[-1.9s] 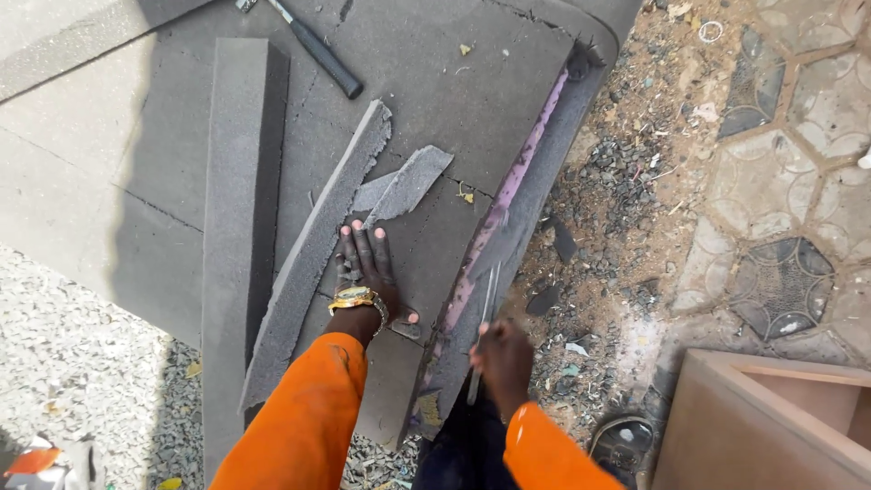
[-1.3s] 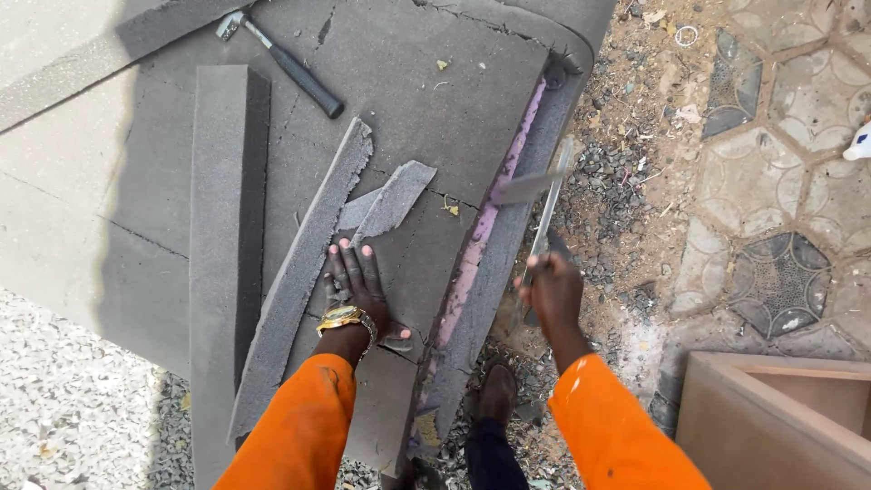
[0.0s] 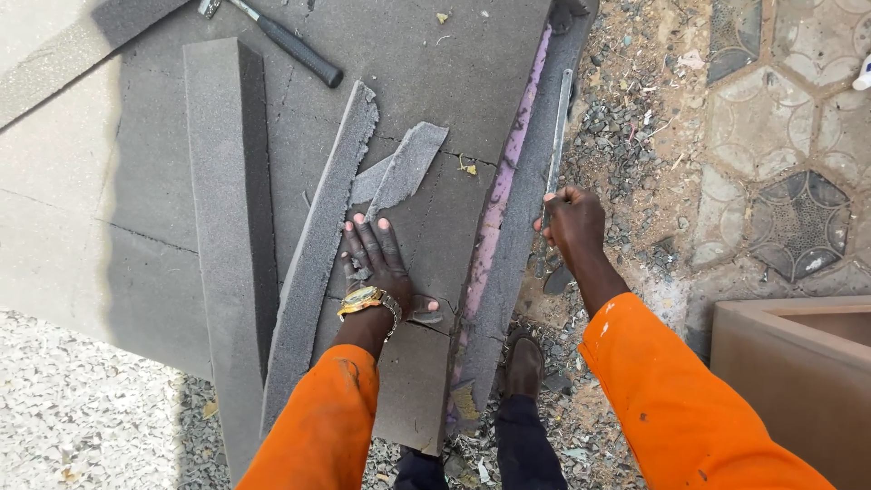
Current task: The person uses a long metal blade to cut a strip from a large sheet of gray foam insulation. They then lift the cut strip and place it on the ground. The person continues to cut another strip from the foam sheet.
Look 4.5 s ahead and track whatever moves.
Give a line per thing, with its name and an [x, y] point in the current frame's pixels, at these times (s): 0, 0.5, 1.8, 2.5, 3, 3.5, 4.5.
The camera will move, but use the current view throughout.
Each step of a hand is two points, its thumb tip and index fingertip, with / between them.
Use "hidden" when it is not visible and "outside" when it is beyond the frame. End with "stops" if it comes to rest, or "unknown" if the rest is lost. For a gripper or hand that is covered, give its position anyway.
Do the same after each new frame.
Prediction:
long metal blade: [557, 152] [547, 179] [428, 414] [505, 332] [491, 355] [475, 415] [458, 414]
thin gray foam offcut: [554, 189] [562, 228] stops
left hand: [439, 313]/[383, 224] [441, 314]/[383, 224] [250, 443]/[254, 393] [452, 377]/[446, 347] [458, 364]/[462, 335] [454, 367]/[462, 339] [451, 361]/[452, 352]
right hand: [551, 200]/[546, 209] [542, 217]/[536, 224] [422, 439]/[415, 450] [503, 361]/[498, 369] [492, 389]/[483, 406] [478, 413]/[473, 431] [457, 428]/[449, 445]

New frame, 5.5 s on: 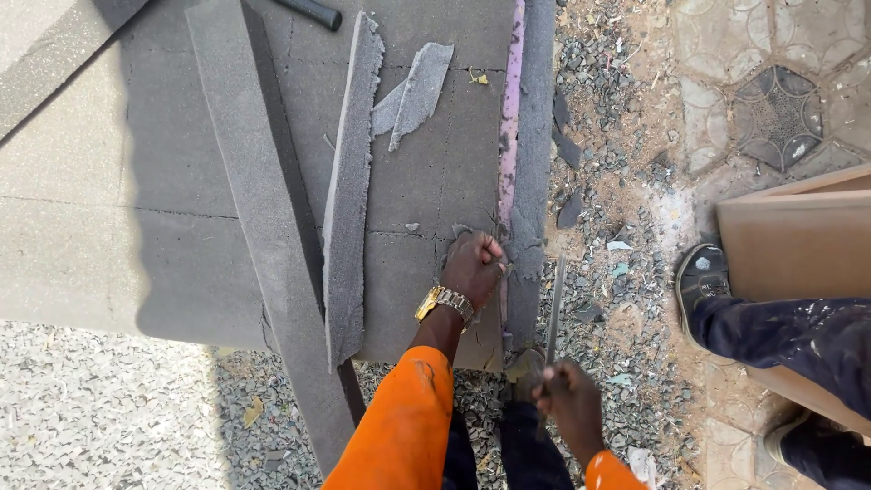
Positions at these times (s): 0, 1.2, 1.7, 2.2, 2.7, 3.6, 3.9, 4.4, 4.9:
long metal blade: [553, 343] [545, 287] [543, 245] [536, 275] [531, 266] [541, 261] [526, 296] [564, 188] [558, 165]
left hand: [497, 268]/[497, 261] [469, 324]/[478, 261] [509, 312]/[490, 241] [512, 306]/[490, 240] [514, 303]/[489, 240] [512, 307]/[489, 242] [514, 312]/[489, 243] stops
right hand: [550, 369]/[543, 383] [550, 321]/[541, 336] [548, 280]/[539, 295] [539, 309]/[534, 321] [530, 300]/[529, 313] [541, 299]/[539, 312] [522, 332]/[527, 348] [564, 215]/[559, 224] [558, 186]/[554, 200]

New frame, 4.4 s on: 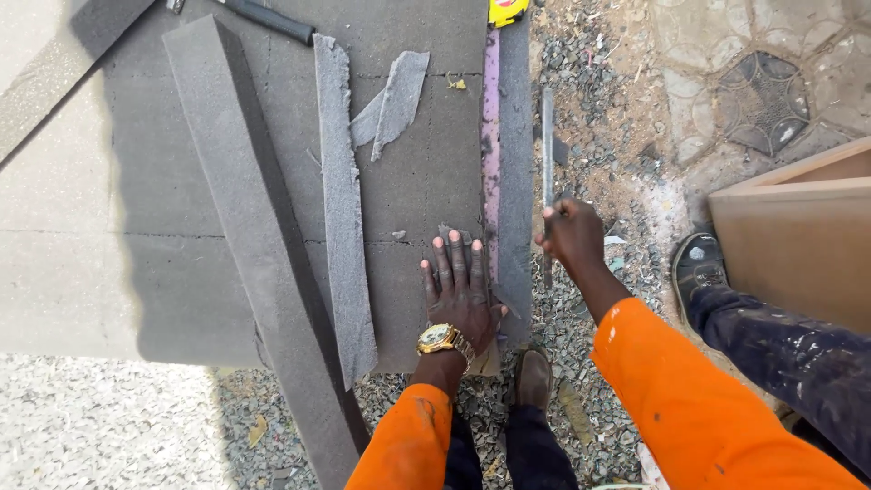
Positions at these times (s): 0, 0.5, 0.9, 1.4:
long metal blade: [547, 184] [540, 162] [540, 130] [536, 140]
left hand: [505, 312]/[476, 244] [503, 314]/[476, 243] [495, 308]/[479, 241] [495, 294]/[480, 237]
right hand: [550, 211]/[545, 221] [541, 183]/[539, 197] [541, 154]/[540, 168] [538, 166]/[538, 174]

